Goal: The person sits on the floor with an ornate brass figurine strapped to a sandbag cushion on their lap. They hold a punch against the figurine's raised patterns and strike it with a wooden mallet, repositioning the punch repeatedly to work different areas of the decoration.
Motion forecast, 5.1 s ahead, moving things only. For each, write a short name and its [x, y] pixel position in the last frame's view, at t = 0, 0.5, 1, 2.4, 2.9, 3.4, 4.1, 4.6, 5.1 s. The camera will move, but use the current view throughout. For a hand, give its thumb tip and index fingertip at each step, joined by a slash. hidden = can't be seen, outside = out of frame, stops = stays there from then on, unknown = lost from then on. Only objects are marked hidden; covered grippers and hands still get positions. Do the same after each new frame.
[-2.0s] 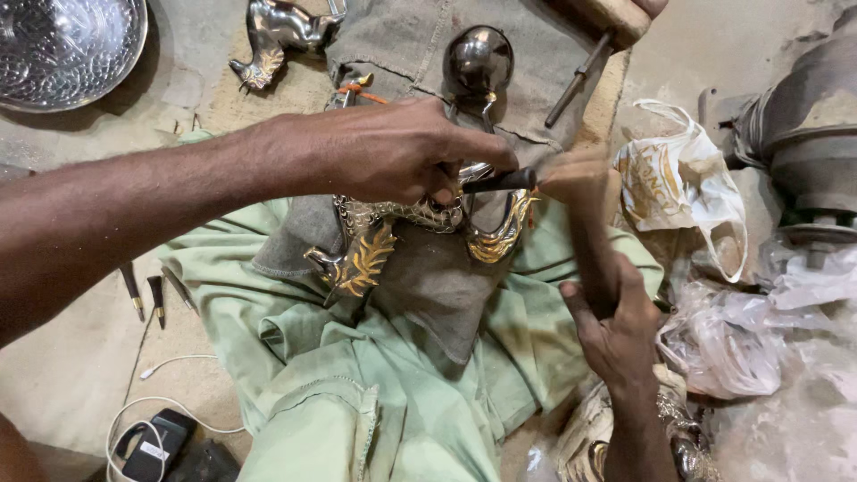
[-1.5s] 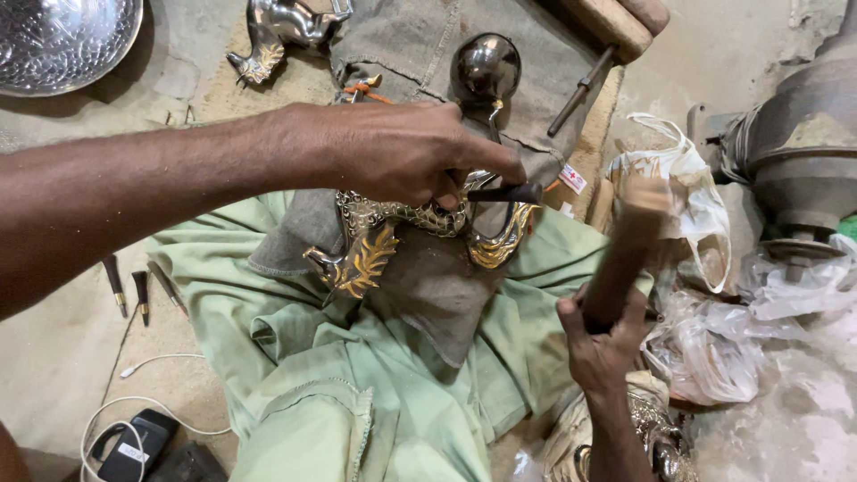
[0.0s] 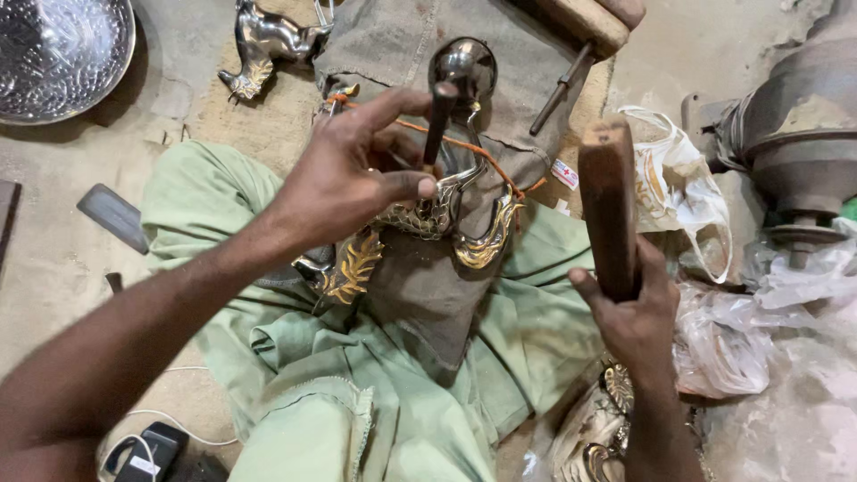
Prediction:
flat wooden mallet stick: [611, 214] [542, 112] [512, 119] [550, 89] [494, 127] [500, 100] [536, 169] [555, 190] [578, 172]
dark metal punch: [435, 138] [432, 145] [420, 147] [422, 156] [422, 161] [426, 156] [452, 173] [469, 183] [448, 172]
left hand: [437, 183]/[449, 106] [425, 189]/[441, 107] [413, 194]/[423, 114] [409, 191]/[429, 123] [412, 193]/[432, 119] [415, 195]/[437, 129] [420, 200]/[466, 146] [432, 206]/[491, 159] [423, 204]/[461, 139]
right hand: [573, 274]/[628, 235] [572, 185]/[591, 128] [575, 194]/[577, 139] [556, 173]/[586, 132] [573, 191]/[578, 152] [551, 190]/[573, 153] [539, 250]/[579, 197] [555, 258]/[593, 210] [565, 239]/[615, 201]

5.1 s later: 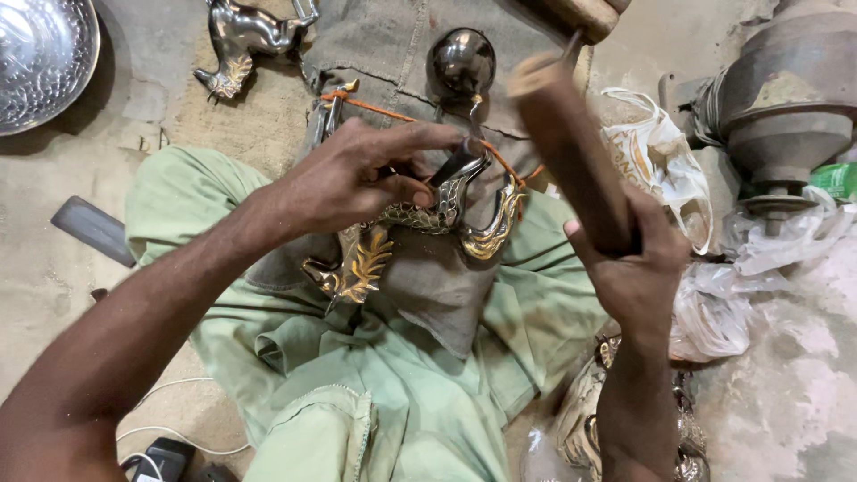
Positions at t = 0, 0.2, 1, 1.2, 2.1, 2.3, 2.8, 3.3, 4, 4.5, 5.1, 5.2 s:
flat wooden mallet stick: [576, 158] [570, 127] [587, 122] [680, 103] [585, 129] [693, 142] [654, 248] [639, 196] [664, 218] [544, 168] [351, 236] [467, 199]
dark metal punch: [453, 165] [458, 164] [464, 169] [469, 168] [471, 166] [327, 47] [134, 133] [205, 99] [149, 127] [358, 210] [350, 243] [348, 250]
left hand: [428, 198]/[465, 132] [416, 189]/[466, 130] [432, 197]/[480, 142] [431, 201]/[477, 147] [436, 190]/[486, 142] [331, 99]/[324, 43] [181, 112]/[145, 128] [269, 118]/[210, 91] [207, 112]/[184, 103] [391, 223]/[368, 196] [381, 246]/[366, 207] [376, 227]/[376, 223]
right hand: [566, 224]/[614, 184] [556, 217]/[587, 173] [563, 205]/[612, 156] [572, 205]/[621, 170] [554, 218]/[599, 177] [592, 241]/[626, 216] [623, 263]/[673, 214] [601, 208]/[622, 170] [598, 250]/[632, 192] [567, 252]/[625, 190] [507, 215]/[478, 135] [525, 193]/[478, 139]

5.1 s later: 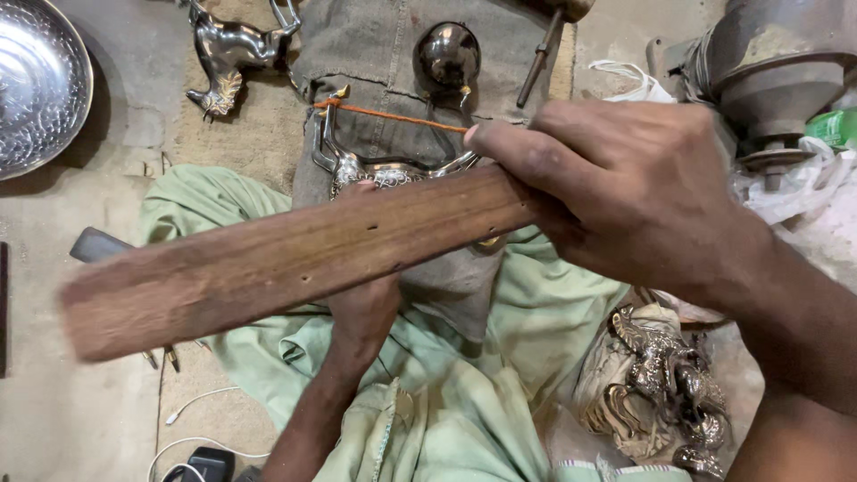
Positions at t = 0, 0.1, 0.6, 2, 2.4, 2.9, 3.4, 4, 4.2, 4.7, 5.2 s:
flat wooden mallet stick: [362, 238] [466, 191] [455, 197] [412, 200] [437, 190] [402, 224] [461, 183] [355, 233] [372, 229] [405, 214] [460, 194]
left hand: [388, 243]/[369, 208] [381, 226]/[381, 222] [369, 224]/[362, 230] [375, 225]/[357, 219] [381, 234]/[364, 223] [382, 243]/[381, 238] [383, 232]/[365, 215] [377, 239]/[366, 231] [378, 238]/[375, 229] [376, 236]/[357, 223] [372, 238]/[360, 229]
right hand: [507, 202]/[471, 129] [522, 178]/[471, 132] [520, 190]/[470, 143] [494, 174]/[451, 126] [505, 163]/[455, 116] [507, 199]/[479, 145] [481, 145]/[494, 104] [424, 151]/[427, 103] [464, 197]/[476, 140] [500, 171]/[482, 131] [497, 162]/[500, 122]

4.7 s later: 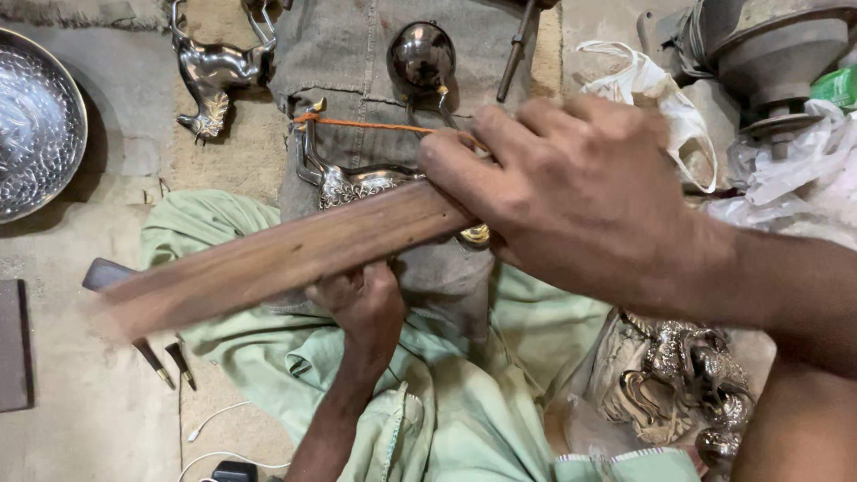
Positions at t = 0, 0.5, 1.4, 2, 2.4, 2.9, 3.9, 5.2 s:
flat wooden mallet stick: [382, 225] [439, 198] [412, 221] [433, 149] [414, 141] [354, 215] [431, 167] [441, 143]
dark metal punch: hidden [358, 264] [336, 218] [360, 246] [362, 232] hidden hidden hidden
left hand: [371, 243]/[350, 232] [367, 246]/[354, 238] [393, 243]/[354, 206] [390, 223]/[355, 210] [391, 224]/[337, 201] [385, 231]/[363, 214] [377, 240]/[346, 222] [402, 222]/[370, 204]
right hand: [473, 173]/[450, 135] [473, 163]/[472, 123] [467, 176]/[445, 134] [499, 97]/[481, 74] [474, 99]/[464, 67] [474, 136]/[474, 104] [459, 124]/[464, 99] [494, 84]/[487, 64]

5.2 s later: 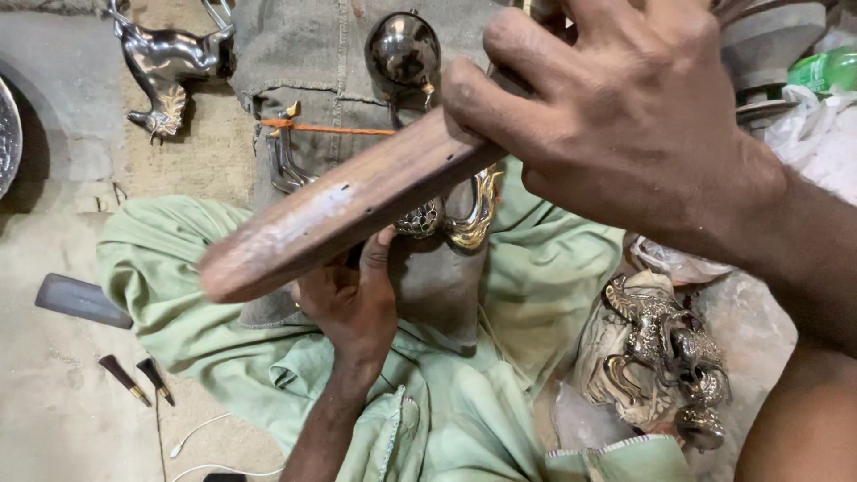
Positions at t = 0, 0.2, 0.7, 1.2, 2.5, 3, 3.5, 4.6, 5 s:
flat wooden mallet stick: [428, 154] [423, 140] [414, 137] [420, 150] [454, 167] [475, 189] [382, 159] [425, 150] [434, 155]
dark metal punch: hidden [356, 226] [361, 229] hidden [361, 260] [360, 247] [359, 232] [372, 235] [376, 242]
left hand: [386, 229]/[350, 212] [387, 228]/[343, 205] [388, 230]/[353, 215] [387, 236]/[357, 217] [385, 255]/[359, 235] [384, 242]/[337, 218] [395, 238]/[358, 232] [401, 235]/[355, 216] [403, 239]/[351, 220]
right hand: [484, 89]/[478, 68] [493, 79]/[472, 60] [463, 81]/[468, 56] [488, 107]/[479, 80] [520, 126]/[506, 98] [603, 168]/[588, 135] [524, 152]/[507, 89] [503, 104]/[477, 76] [517, 115]/[488, 86]

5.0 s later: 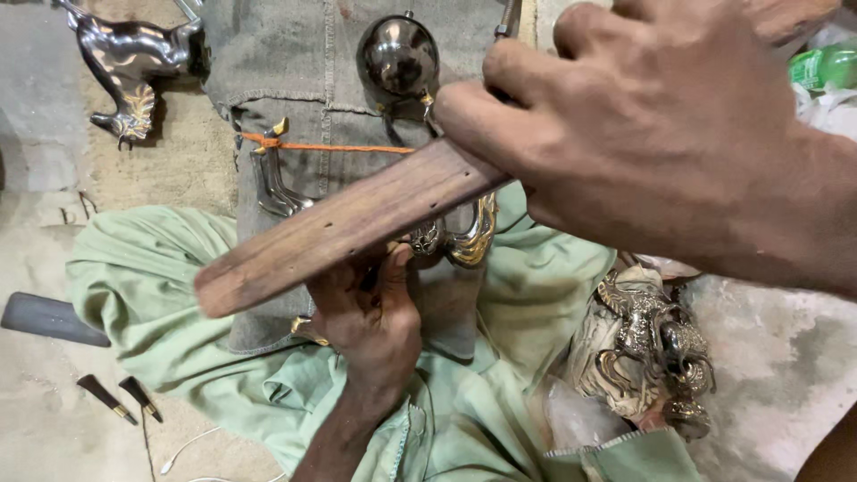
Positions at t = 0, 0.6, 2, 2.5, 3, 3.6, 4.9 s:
flat wooden mallet stick: [435, 181] [339, 250] [418, 278] [566, 312] [593, 280] [552, 270] [461, 337]
left hand: [399, 255]/[344, 238] [399, 263]/[378, 254] [394, 279]/[378, 255] [392, 253]/[376, 241] [389, 270]/[361, 237] [380, 272]/[352, 237] [408, 270]/[363, 241]
right hand: [524, 139]/[495, 109] [509, 187]/[504, 152] [584, 249]/[580, 194] [617, 267]/[602, 217] [659, 264]/[628, 212] [630, 235]/[638, 175] [642, 243]/[665, 190]

